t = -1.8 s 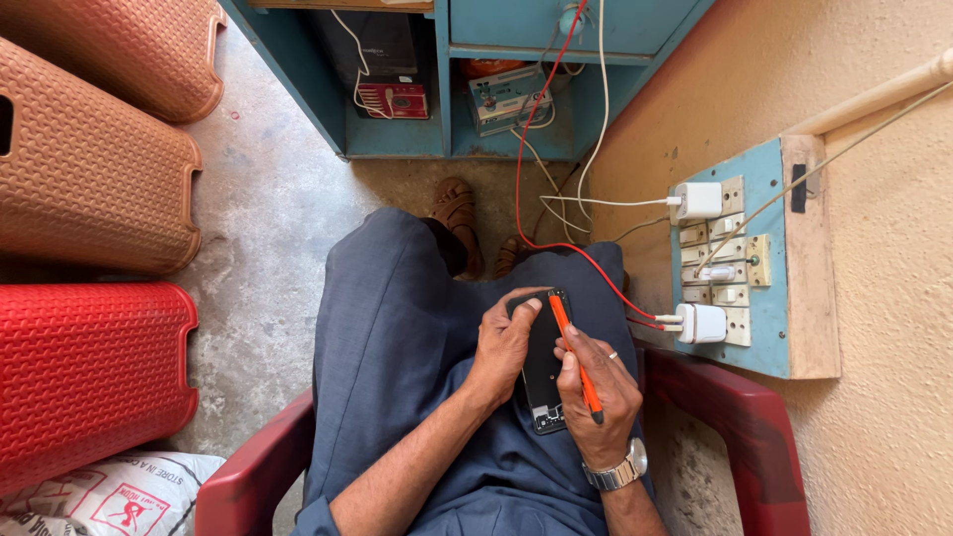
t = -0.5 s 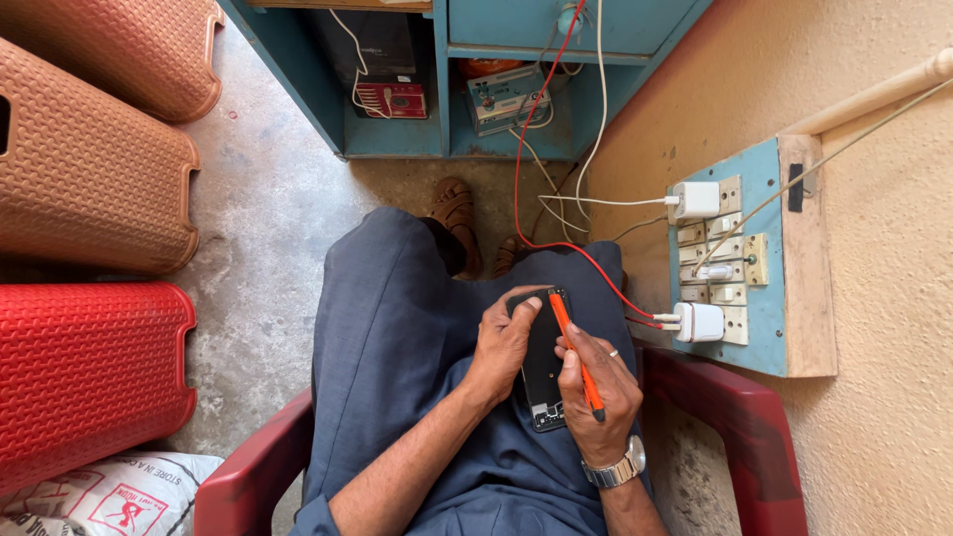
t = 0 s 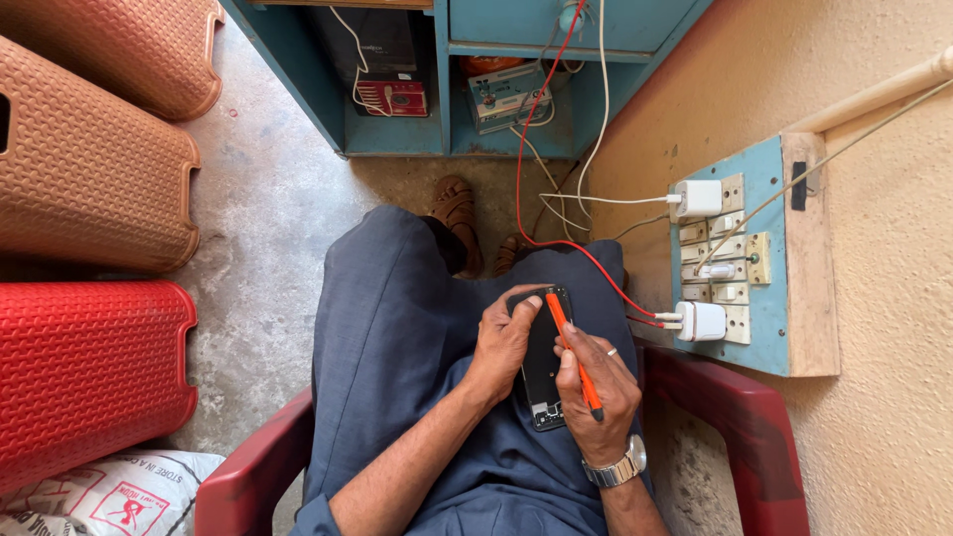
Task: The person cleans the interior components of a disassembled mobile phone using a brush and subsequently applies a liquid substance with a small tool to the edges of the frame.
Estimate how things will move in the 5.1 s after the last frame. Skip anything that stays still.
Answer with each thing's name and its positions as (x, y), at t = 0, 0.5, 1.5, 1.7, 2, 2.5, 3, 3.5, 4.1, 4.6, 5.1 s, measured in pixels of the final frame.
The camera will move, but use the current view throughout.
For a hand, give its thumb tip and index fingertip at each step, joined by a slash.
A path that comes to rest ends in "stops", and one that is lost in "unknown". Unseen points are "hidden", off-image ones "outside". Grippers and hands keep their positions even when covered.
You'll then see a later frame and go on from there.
left hand: (536, 297)/(553, 293) (542, 295)/(536, 277) (544, 326)/(536, 281) stops

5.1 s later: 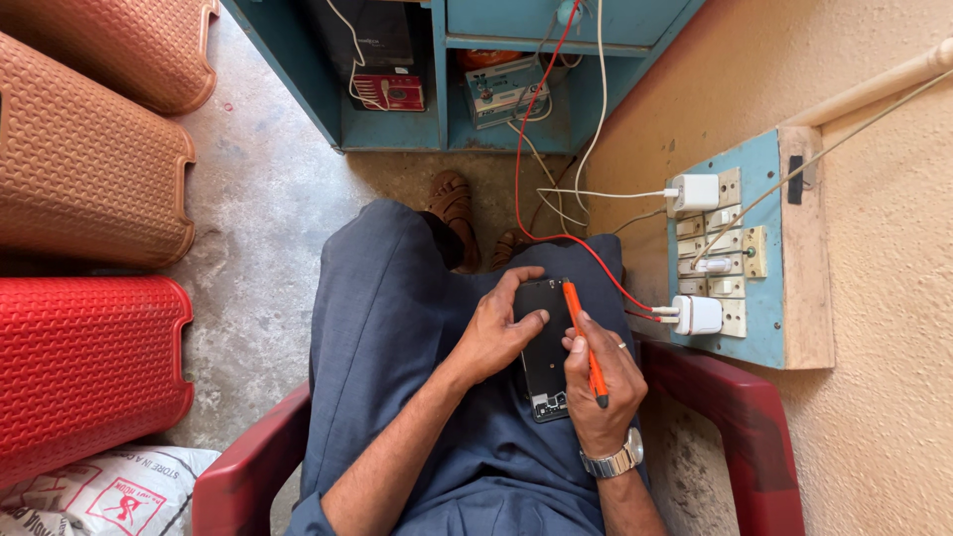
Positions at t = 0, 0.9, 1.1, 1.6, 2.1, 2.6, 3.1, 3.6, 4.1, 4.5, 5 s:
orange utility knife: (584, 342) (578, 346) (579, 346) (577, 345) (576, 346) (582, 343) (585, 331) (585, 324) (586, 323) (586, 321) (590, 335)
left hand: (543, 315)/(538, 273) (542, 316)/(538, 273) (543, 315)/(538, 273) (544, 316)/(539, 272) (542, 315)/(537, 273) (544, 282)/(537, 275) (558, 278)/(551, 276) (553, 269)/(547, 264) (542, 257)/(535, 248) (509, 238)/(505, 233) (519, 263)/(514, 252)
right hand: (581, 339)/(581, 310) (575, 340)/(576, 313) (573, 340)/(574, 313) (572, 340)/(573, 313) (571, 339)/(573, 312) (579, 340)/(582, 313) (579, 327)/(583, 303) (580, 318)/(587, 294) (581, 315)/(588, 292) (581, 316)/(587, 294) (585, 334)/(591, 308)

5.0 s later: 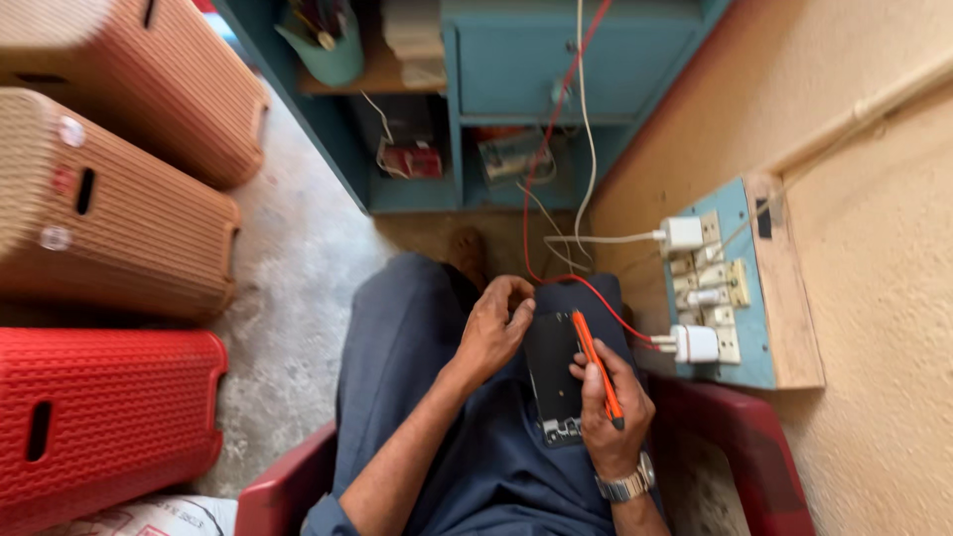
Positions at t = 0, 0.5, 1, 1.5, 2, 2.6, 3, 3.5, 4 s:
black disassembled phone frame: (555, 377) (554, 385) (553, 385) (554, 380) (549, 349) (546, 350) (537, 349) stops
orange utility knife: (597, 368) (594, 375) (591, 374) (589, 369) (585, 350) (583, 351) (571, 351) stops
left hand: (529, 304)/(524, 294) (552, 329)/(554, 322) (549, 329)/(553, 322) (543, 326)/(548, 317) (524, 314)/(517, 295) (524, 309)/(525, 297) (527, 330)/(526, 306) stops
right hand: (592, 367)/(597, 343) (587, 372)/(590, 347) (586, 371)/(588, 346) (584, 368)/(588, 340) (581, 346)/(581, 325) (581, 346)/(579, 325) (567, 348)/(566, 325) stops

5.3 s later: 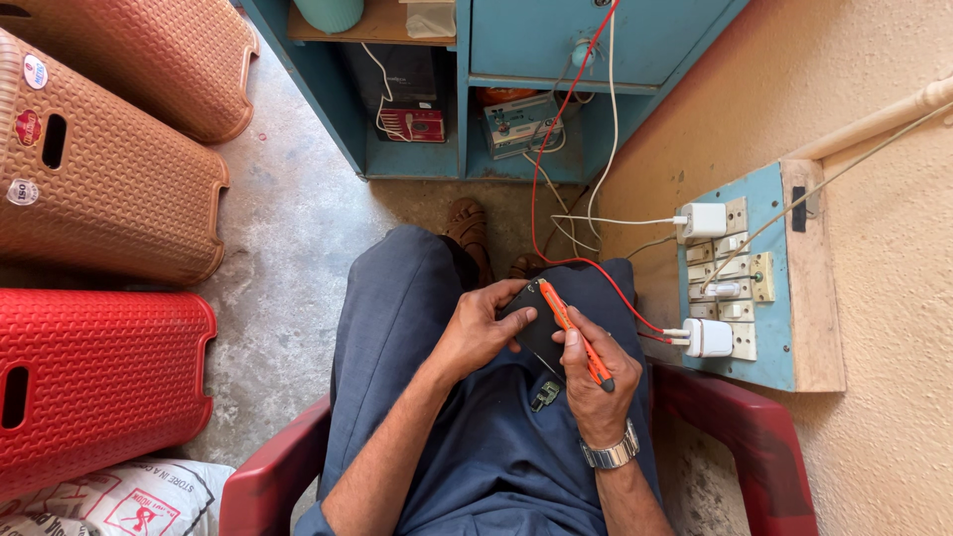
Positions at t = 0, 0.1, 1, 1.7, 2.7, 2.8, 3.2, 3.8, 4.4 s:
black disassembled phone frame: (542, 331) (542, 331) (547, 332) (548, 332) (551, 335) (551, 335) (557, 333) (582, 309) (584, 312)
orange utility knife: (575, 335) (575, 335) (568, 347) (569, 340) (587, 344) (589, 345) (605, 337) (602, 352) (562, 350)
right hand: (570, 332)/(572, 307) (569, 332)/(572, 307) (561, 354)/(564, 331) (561, 347)/(563, 326) (592, 346)/(587, 320) (596, 348)/(586, 323) (601, 339)/(602, 313) (602, 355)/(602, 325) (554, 349)/(557, 324)

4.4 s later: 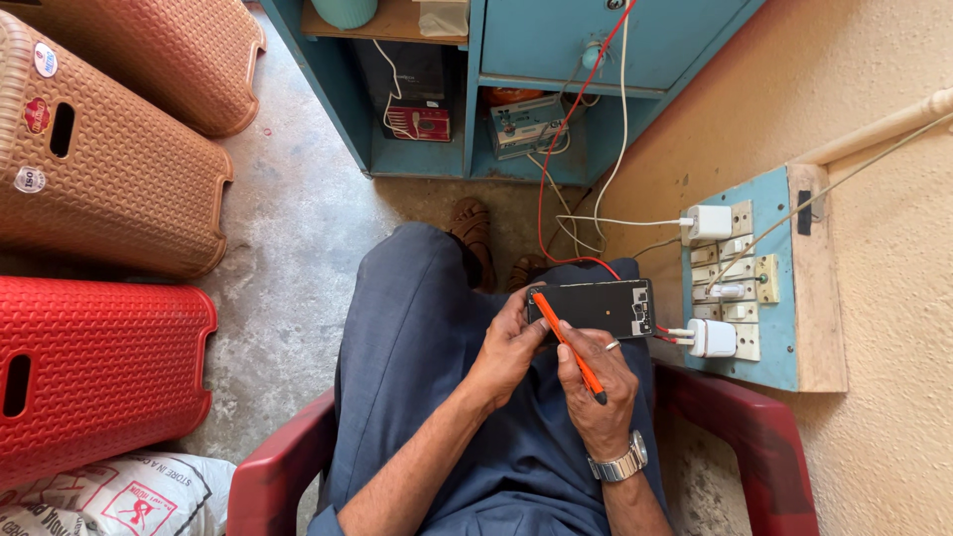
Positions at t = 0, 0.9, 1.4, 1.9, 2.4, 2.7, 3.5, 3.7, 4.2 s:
orange utility knife: (569, 347) (578, 347) (606, 347) (647, 344) (660, 342) (653, 342) (582, 340) (589, 334) (597, 317)
left hand: (547, 319)/(547, 287) (550, 323)/(550, 290) (546, 324)/(546, 292) (544, 322)/(544, 291) (542, 322)/(541, 292) (544, 320)/(543, 289) (549, 307)/(550, 275) (547, 306)/(550, 271) (548, 273)/(541, 275)
right hand: (561, 345)/(564, 321) (573, 347)/(580, 322) (605, 344)/(612, 323) (642, 341)/(651, 322) (657, 338)/(666, 318) (648, 336)/(660, 315) (573, 341)/(582, 318) (585, 328)/(594, 308) (590, 314)/(598, 293)

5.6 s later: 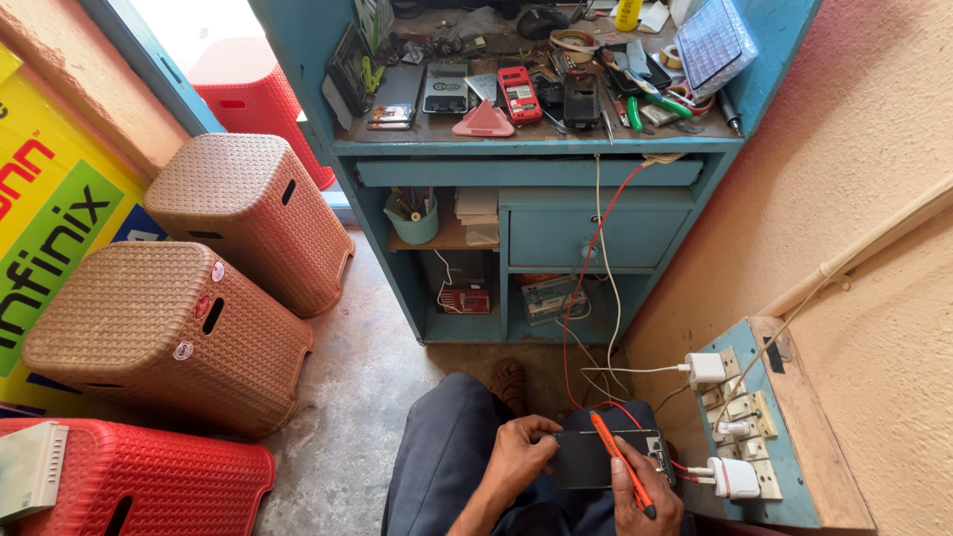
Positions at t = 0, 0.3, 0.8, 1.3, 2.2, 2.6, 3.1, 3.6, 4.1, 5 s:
black disassembled phone frame: (599, 459) (598, 458) (603, 462) (615, 467) stops
orange utility knife: (622, 463) (622, 466) (620, 464) (614, 484) (627, 499) (659, 499) (671, 495) (602, 492) (611, 496) (661, 497)
left hand: (549, 437)/(562, 430) (552, 425)/(563, 430) (576, 430)/(556, 440) (582, 472)/(577, 449) (583, 476)/(581, 459) stops
right hand: (615, 455)/(619, 433) (615, 457)/(619, 435) (613, 460)/(618, 437) (612, 485)/(613, 461) (622, 496)/(625, 473) (659, 491)/(664, 473) (667, 489)/(671, 470) (595, 491)/(595, 468) (603, 492)/(606, 469) (660, 490)/(664, 472)

